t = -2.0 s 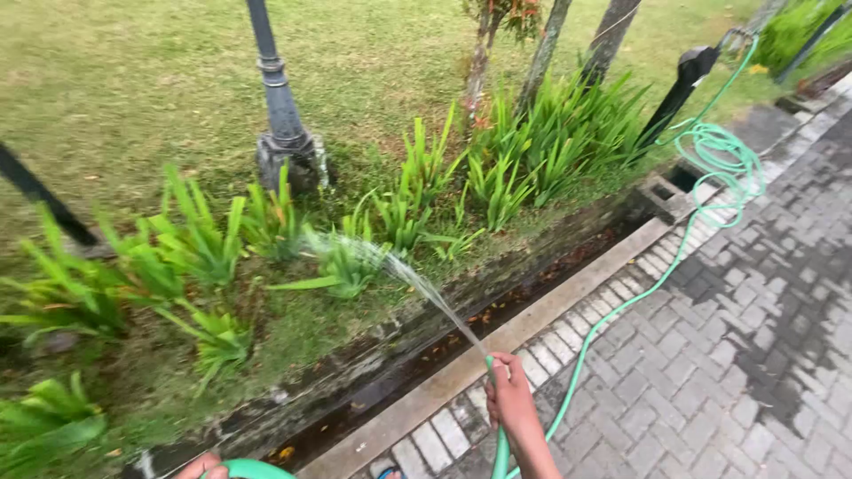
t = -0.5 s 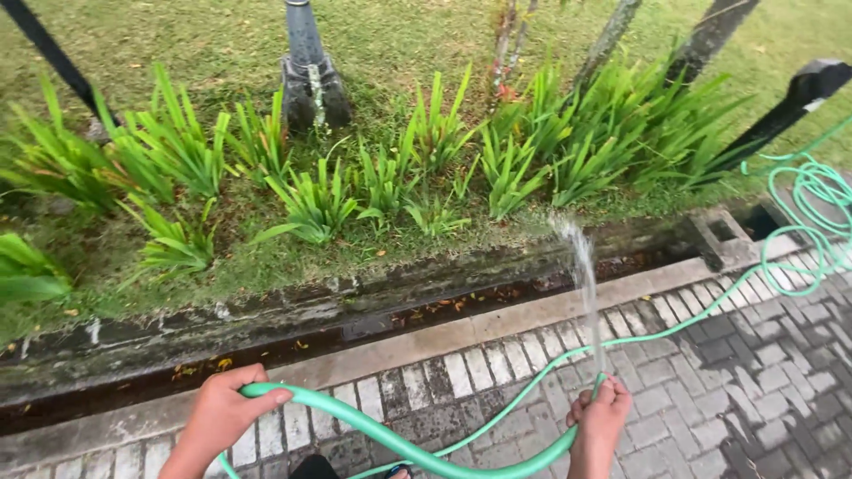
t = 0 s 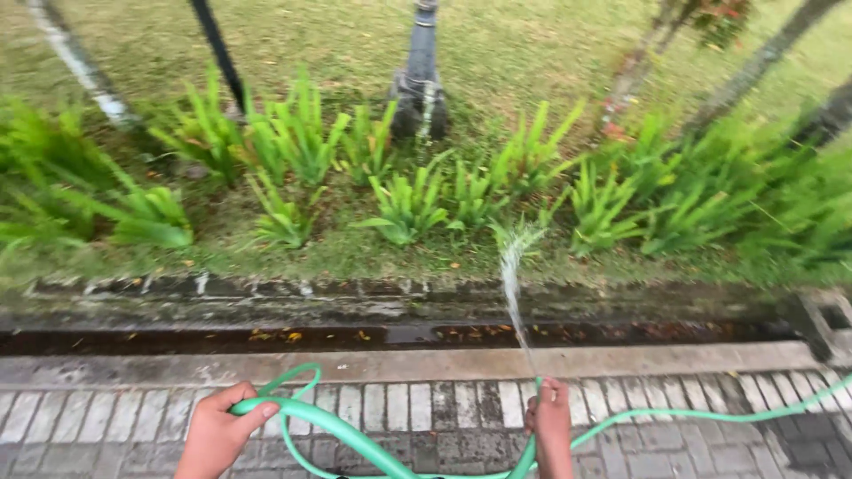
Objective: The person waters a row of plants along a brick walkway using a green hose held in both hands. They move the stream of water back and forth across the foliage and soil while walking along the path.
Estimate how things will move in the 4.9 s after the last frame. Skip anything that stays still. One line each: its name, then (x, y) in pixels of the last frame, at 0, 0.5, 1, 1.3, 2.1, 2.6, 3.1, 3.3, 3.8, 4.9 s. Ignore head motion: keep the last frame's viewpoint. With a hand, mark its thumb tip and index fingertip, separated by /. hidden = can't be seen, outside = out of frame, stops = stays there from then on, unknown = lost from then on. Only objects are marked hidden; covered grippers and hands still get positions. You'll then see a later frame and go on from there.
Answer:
green garden hose: (524, 463) (399, 468) (374, 470) (387, 446) (372, 415) (276, 429) (262, 457) (266, 458) (274, 451) (229, 467)
left hand: (273, 408)/(256, 416) outside outside outside outside outside outside outside outside outside
right hand: (547, 383)/(545, 381) (398, 360)/(396, 359) (384, 354)/(384, 351) (377, 351)/(376, 349) (387, 306)/(386, 303) (274, 302)/(279, 299) (312, 313)/(317, 310) (332, 317)/(338, 315) (271, 334)/(277, 330) (230, 339)/(236, 333)

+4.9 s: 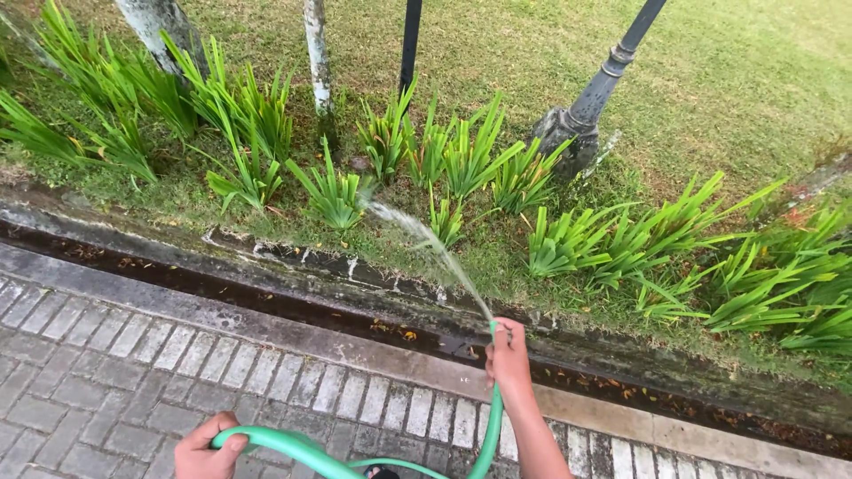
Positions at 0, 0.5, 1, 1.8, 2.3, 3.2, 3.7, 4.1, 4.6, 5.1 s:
green garden hose: (489, 447) (460, 453) outside (414, 448) (336, 418) (318, 420) (309, 428) (301, 435) (301, 441) (309, 448)
left hand: (245, 435)/(238, 436) (202, 446)/(196, 450) (202, 454)/(193, 457) (162, 425)/(157, 425) (95, 411)/(103, 418) (70, 400)/(97, 401) (68, 401)/(99, 397) (61, 402)/(95, 403) (64, 401)/(96, 405) (72, 395)/(103, 400)
right hand: (496, 329)/(493, 324) (477, 324)/(471, 320) (484, 383)/(480, 381) (421, 368)/(420, 367) (328, 320)/(328, 321) (325, 276)/(326, 273) (307, 278)/(308, 277) (302, 281)/(305, 278) (301, 291)/(303, 289) (307, 303)/(309, 302)

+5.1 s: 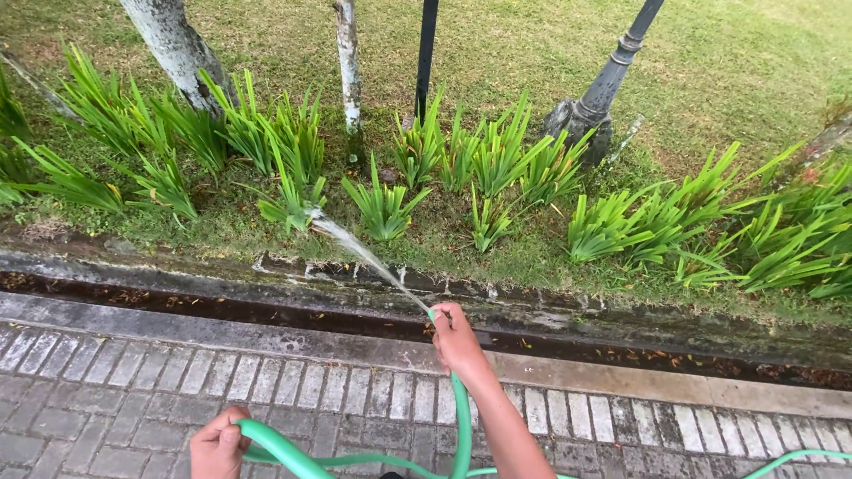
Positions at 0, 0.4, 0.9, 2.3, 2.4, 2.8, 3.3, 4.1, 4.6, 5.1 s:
green garden hose: (463, 450) (467, 452) (477, 453) (526, 478) outside outside outside outside outside outside
left hand: (233, 429)/(250, 431) (239, 423)/(254, 431) (250, 418)/(262, 425) (318, 381)/(310, 389) (335, 381)/(327, 390) (396, 387)/(386, 390) (435, 392)/(423, 394) (535, 342)/(529, 341) (606, 323)/(600, 324) (651, 334)/(646, 335)
right hand: (435, 314)/(432, 314) (436, 318)/(433, 318) (454, 326)/(450, 326) (552, 359)/(548, 358) (574, 368)/(571, 366) (632, 382)/(626, 381) (660, 393)/(650, 391) outside/(843, 461) outside outside

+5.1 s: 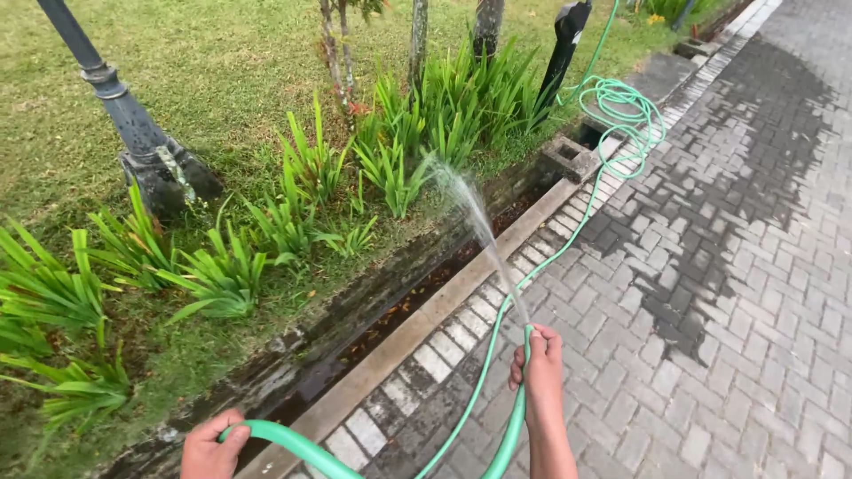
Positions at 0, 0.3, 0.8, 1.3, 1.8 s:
green garden hose: (507, 446) (563, 404) (618, 353) (678, 291) (679, 241)
left hand: (246, 426)/(244, 431) (308, 402)/(303, 406) (380, 355)/(375, 359) (466, 279)/(461, 283) (481, 274)/(477, 278)
right hand: (534, 335)/(530, 332) (589, 299)/(584, 297) (647, 265)/(639, 263) (701, 218)/(692, 219) (685, 185)/(678, 186)

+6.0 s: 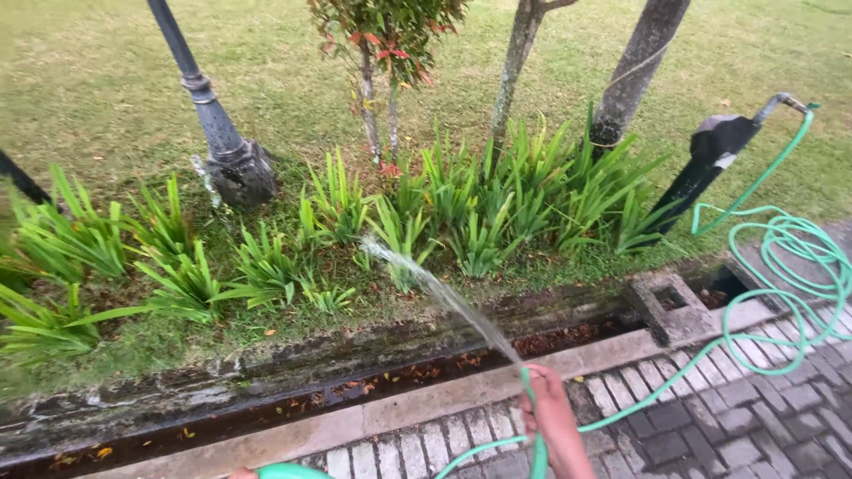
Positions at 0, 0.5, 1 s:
green garden hose: (539, 456) (578, 443) (594, 454)
right hand: (527, 376)/(522, 369) (592, 376)/(592, 376) (578, 395)/(571, 390)

